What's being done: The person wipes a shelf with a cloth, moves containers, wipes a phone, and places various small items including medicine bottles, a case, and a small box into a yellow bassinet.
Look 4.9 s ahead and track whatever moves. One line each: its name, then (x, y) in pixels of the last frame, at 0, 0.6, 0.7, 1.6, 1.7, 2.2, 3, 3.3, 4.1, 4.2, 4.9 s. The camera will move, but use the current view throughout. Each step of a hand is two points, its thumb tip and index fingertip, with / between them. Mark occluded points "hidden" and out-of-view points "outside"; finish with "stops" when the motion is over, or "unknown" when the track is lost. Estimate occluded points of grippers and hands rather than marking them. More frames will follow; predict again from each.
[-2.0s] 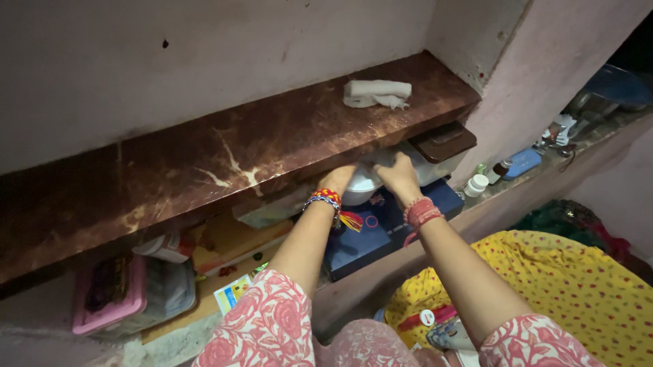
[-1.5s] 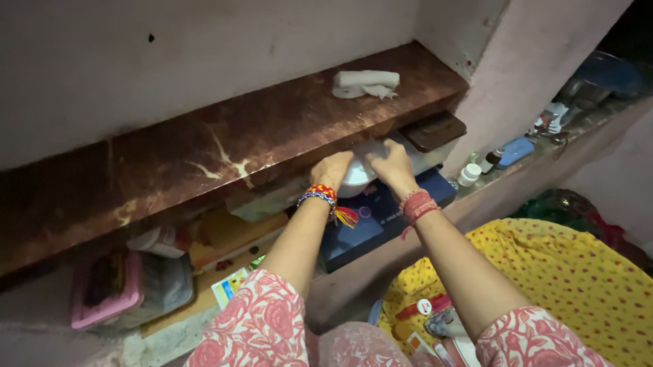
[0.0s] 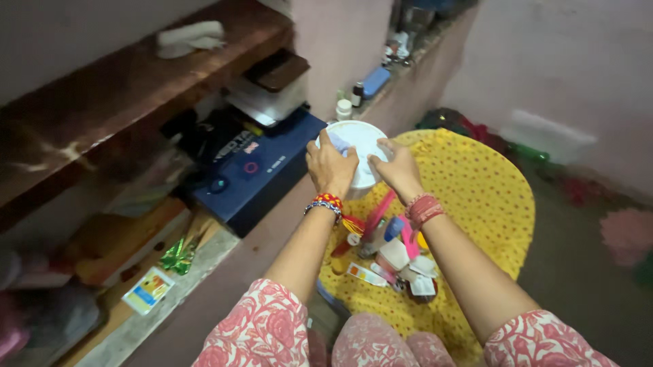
round white plastic container: (353, 153) (376, 204) (378, 213) (404, 270) (404, 270) (405, 271) (407, 269) (406, 268) (411, 275) stops
small lavender cloth: (340, 144) (363, 197) (366, 208) (394, 266) (395, 266) (397, 265) (401, 266) (397, 269) (401, 272) (401, 272) hidden
left hand: (354, 150)/(322, 129) (374, 204)/(349, 183) (377, 214)/(352, 193) (397, 271)/(381, 251) (397, 269)/(382, 251) (400, 269)/(388, 251) (398, 254)/(398, 252) (388, 256)/(387, 258) (356, 256)/(357, 254) (351, 248)/(350, 244) (308, 223)/(300, 214)
right hand: (370, 158)/(380, 142) (389, 214)/(401, 201) (390, 223)/(403, 210) (416, 283)/(431, 276) (416, 282)/(429, 276) (414, 287)/(421, 281) (413, 282)/(425, 276) (411, 276)/(422, 269) (360, 262)/(361, 249) (356, 258)/(359, 247) (320, 231)/(315, 214)

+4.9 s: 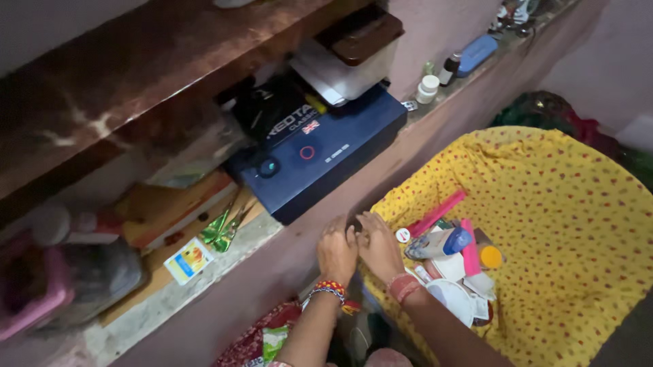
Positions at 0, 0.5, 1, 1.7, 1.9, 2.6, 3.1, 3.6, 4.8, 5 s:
clear plastic box of colorful items: (194, 153) (194, 153) (194, 153) (194, 153) (194, 153) (194, 153) (225, 145) (240, 146) (223, 149) (225, 151)
left hand: (351, 227)/(344, 214) (303, 221)/(288, 206) (258, 204)/(241, 186) (188, 167)/(163, 138) (179, 164)/(154, 135) (205, 156)/(175, 134) (216, 140)/(199, 149) (223, 165)/(217, 170) (220, 173)/(168, 175) (223, 180)/(158, 176)
right hand: (362, 237)/(360, 217) (316, 226)/(314, 200) (279, 205)/(275, 178) (221, 167)/(211, 129) (215, 166)/(201, 126) (223, 159)/(213, 124) (234, 145)/(242, 124) (234, 145)/(234, 124) (230, 164)/(224, 127) (236, 173)/(231, 137)

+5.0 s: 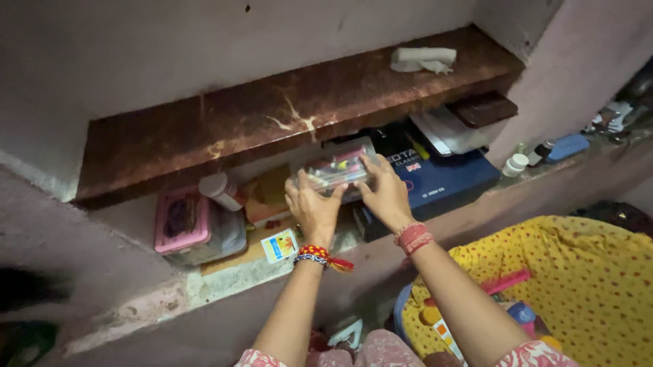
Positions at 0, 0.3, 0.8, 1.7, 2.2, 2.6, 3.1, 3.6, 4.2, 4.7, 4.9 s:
clear plastic box of colorful items: (337, 167) (337, 179) (365, 197) (517, 231) (569, 251) (581, 272) (575, 300) (558, 337) (567, 360) outside outside
left hand: (346, 186)/(300, 168) (350, 195)/(304, 173) (373, 211)/(331, 179) (493, 247)/(451, 204) (539, 270)/(504, 223) (555, 293)/(523, 247) (557, 303)/(523, 270) (534, 340)/(519, 306) (542, 360)/(542, 329) outside/(545, 342) outside/(536, 346)
right hand: (357, 184)/(363, 156) (363, 194)/(370, 165) (388, 210)/(401, 179) (506, 251)/(528, 223) (551, 276)/(576, 250) (568, 301)/(594, 278) (566, 329)/(591, 311) (558, 363)/(576, 353) outside outside outside

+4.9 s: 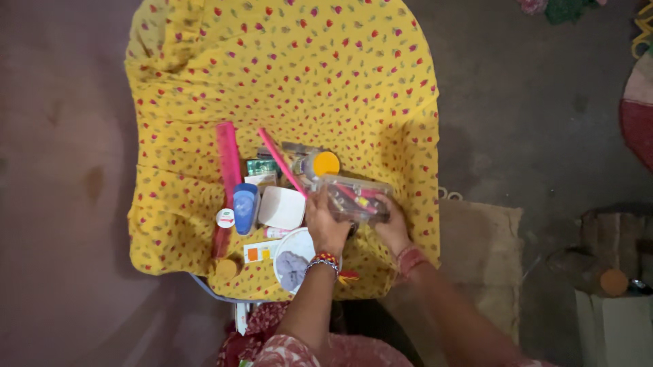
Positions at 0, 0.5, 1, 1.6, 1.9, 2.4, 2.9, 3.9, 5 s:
clear plastic box of colorful items: (356, 200) (353, 195) (365, 200) (366, 234) stops
left hand: (348, 220)/(325, 185) (348, 225)/(327, 193) (352, 220)/(341, 190) (316, 274)/(302, 242) (260, 315)/(242, 282) outside outside unknown
right hand: (365, 217)/(373, 192) (368, 217)/(377, 188) (365, 219)/(366, 188) (333, 261)/(329, 231) (291, 287)/(283, 251) outside/(108, 361) outside unknown

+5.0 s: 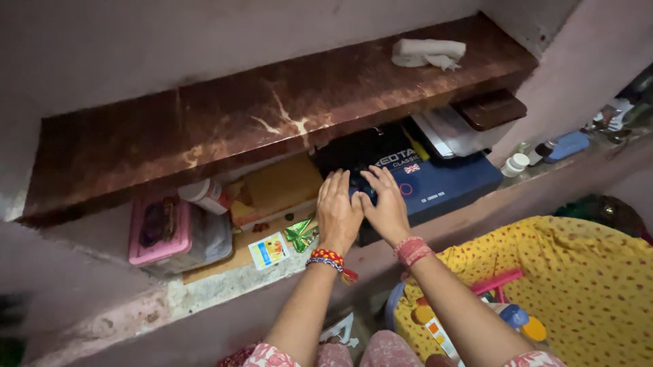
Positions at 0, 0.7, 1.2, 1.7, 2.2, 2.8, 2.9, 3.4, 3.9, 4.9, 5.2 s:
black phone case: hidden (356, 160) (366, 164) (361, 162) (370, 166) (439, 209) (454, 216) (503, 261) (501, 304) (477, 346) (473, 346)
left hand: (356, 193)/(345, 171) (340, 156)/(327, 153) (342, 156)/(343, 154) (330, 159)/(327, 165) (337, 175)/(326, 159) (403, 213)/(395, 192) (418, 221)/(411, 199) (466, 259)/(461, 237) (468, 298)/(469, 275) (456, 333)/(459, 319) (452, 334)/(458, 319)
right hand: (363, 195)/(364, 172) (367, 174)/(384, 150) (383, 156)/(396, 145) (384, 159)/(394, 148) (400, 177)/(410, 168) (480, 223)/(484, 216) (495, 236)/(497, 229) (542, 285)/(546, 280) (534, 333)/(537, 330) outside outside

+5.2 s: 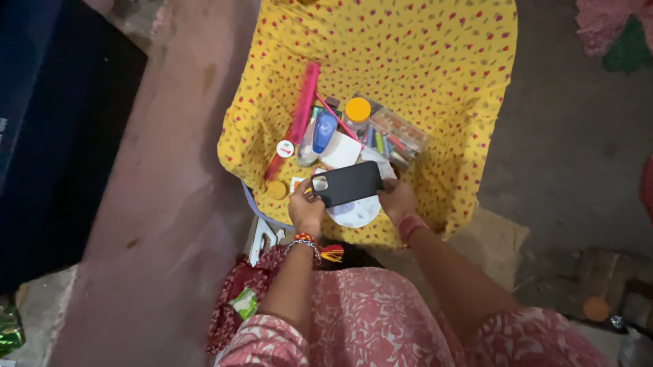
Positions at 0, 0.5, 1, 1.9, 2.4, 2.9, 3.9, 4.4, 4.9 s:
black phone case: (346, 183) (349, 185) (354, 192) (339, 221) (339, 221) hidden hidden hidden hidden
left hand: (318, 199)/(312, 179) (327, 198)/(318, 180) (330, 201)/(315, 186) (301, 214)/(278, 187) (218, 223)/(176, 197) (54, 262)/outside outside outside outside
right hand: (379, 192)/(383, 184) (378, 196)/(377, 187) (374, 200)/(381, 184) (328, 203)/(331, 177) (244, 199)/(242, 163) (78, 242)/(59, 188) outside outside outside

